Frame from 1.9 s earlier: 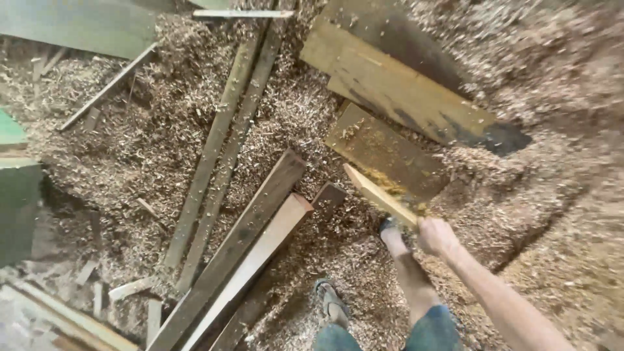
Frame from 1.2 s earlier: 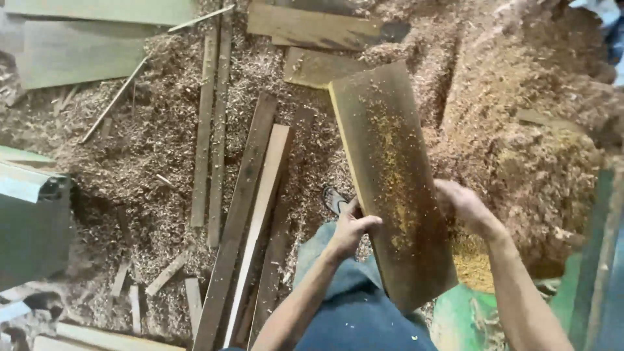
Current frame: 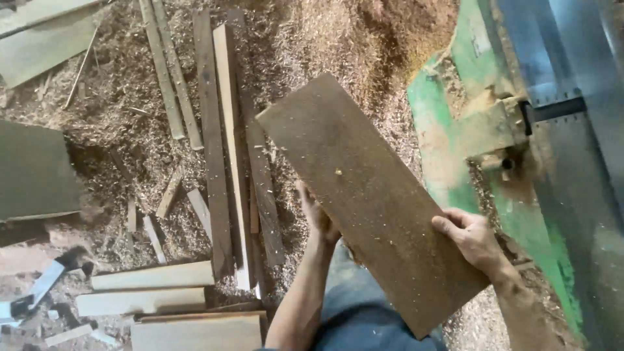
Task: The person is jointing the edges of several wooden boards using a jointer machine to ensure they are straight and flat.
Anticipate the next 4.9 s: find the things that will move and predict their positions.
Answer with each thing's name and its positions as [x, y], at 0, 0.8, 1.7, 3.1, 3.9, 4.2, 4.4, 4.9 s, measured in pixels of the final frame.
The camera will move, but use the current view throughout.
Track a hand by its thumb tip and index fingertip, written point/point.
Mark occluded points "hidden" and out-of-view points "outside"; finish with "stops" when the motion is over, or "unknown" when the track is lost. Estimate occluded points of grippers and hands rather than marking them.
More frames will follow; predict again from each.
brown wooden board with reddish patch: [372, 205] outside outside outside [603, 48] [593, 21] [603, 52] outside
left hand: [299, 180]/[333, 171] outside outside outside [418, 170]/[392, 177] [419, 204]/[396, 205] [526, 160]/[517, 150] outside
right hand: [436, 221]/[431, 215] outside outside outside [620, 57]/outside [611, 29]/outside outside outside

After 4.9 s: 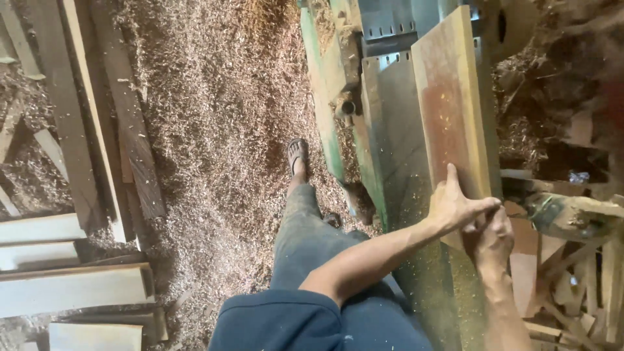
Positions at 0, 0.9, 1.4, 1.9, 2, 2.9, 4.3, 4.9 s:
brown wooden board with reddish patch: [451, 127] [440, 1] outside [442, 8] [447, 47] [457, 68] outside [241, 187]
left hand: [498, 199]/[448, 162] outside/[434, 1] outside [468, 22]/[423, 4] [476, 79]/[430, 51] [498, 109]/[447, 81] [275, 11]/[274, 28] [205, 243]/[205, 232]
right hand: [471, 211]/[486, 208] [448, 41]/[472, 29] outside [456, 76]/[476, 60] [462, 117]/[479, 111] [472, 147]/[491, 143] outside [237, 207]/[260, 210]

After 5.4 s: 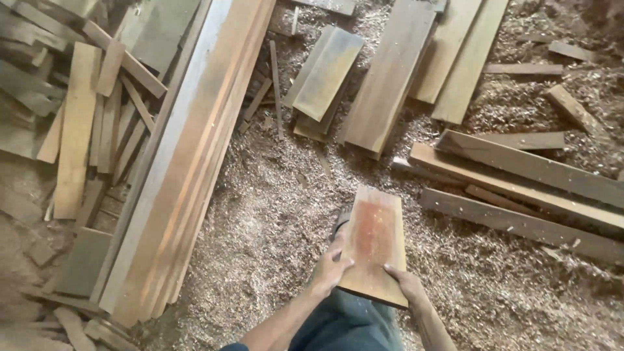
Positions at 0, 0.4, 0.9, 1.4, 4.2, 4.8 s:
brown wooden board with reddish patch: [375, 246] [287, 33] stops
left hand: [354, 261]/[347, 242] [277, 156]/[264, 150] [505, 292]/[497, 277] [606, 317]/[585, 304] unknown
right hand: [385, 266]/[385, 279] [363, 200]/[370, 191] outside outside outside unknown

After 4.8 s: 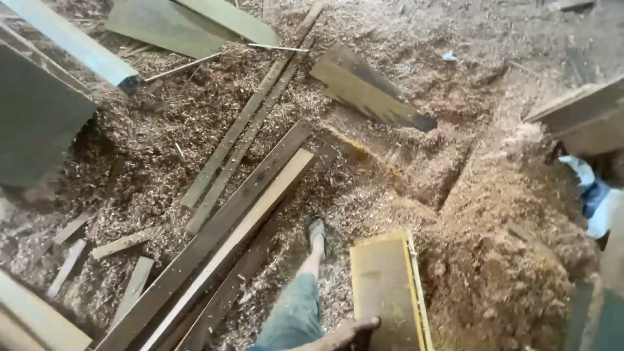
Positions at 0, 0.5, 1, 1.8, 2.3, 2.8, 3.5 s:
yellow wooden board: [385, 297] outside outside outside outside outside outside
short olive wooden board: [417, 288] outside [284, 315] stops
left hand: [379, 320]/[388, 321] outside outside outside outside unknown

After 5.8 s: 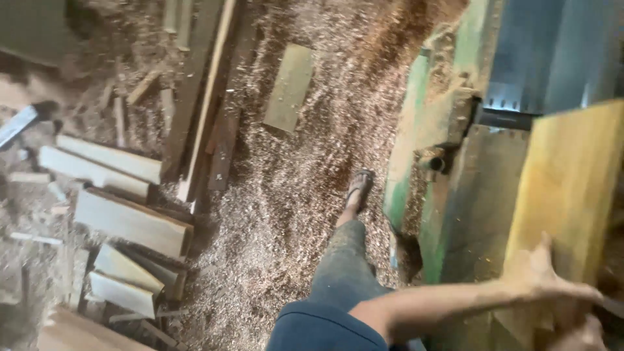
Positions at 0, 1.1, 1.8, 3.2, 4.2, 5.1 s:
yellow wooden board: [564, 214] [564, 56] [541, 210] [595, 91] [570, 165] [601, 6]
left hand: [600, 295]/[549, 246] [421, 137]/[402, 124] [569, 303]/[523, 238] [455, 151]/[435, 128] [617, 242]/[555, 200] outside/[593, 25]
right hand: [545, 318]/[571, 289] [580, 108]/[593, 101] [530, 308]/[550, 318] [592, 139]/outside [558, 261]/[583, 262] [598, 71]/outside

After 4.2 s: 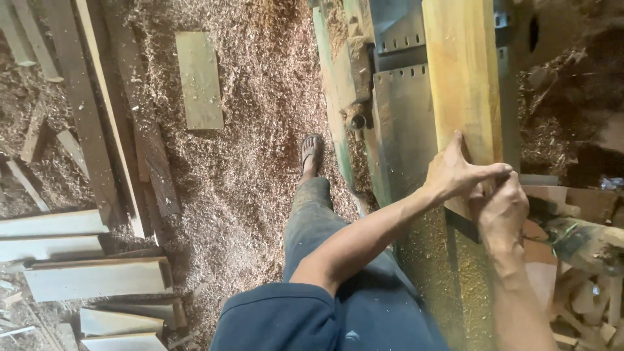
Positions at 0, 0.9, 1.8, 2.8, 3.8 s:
yellow wooden board: [464, 93] outside [465, 127] [457, 66] outside
left hand: [508, 164]/[461, 130] outside [506, 216]/[457, 158] [509, 139]/[455, 98] outside
right hand: [480, 180]/[499, 174] outside [482, 220]/[497, 212] [473, 169]/[487, 164] outside

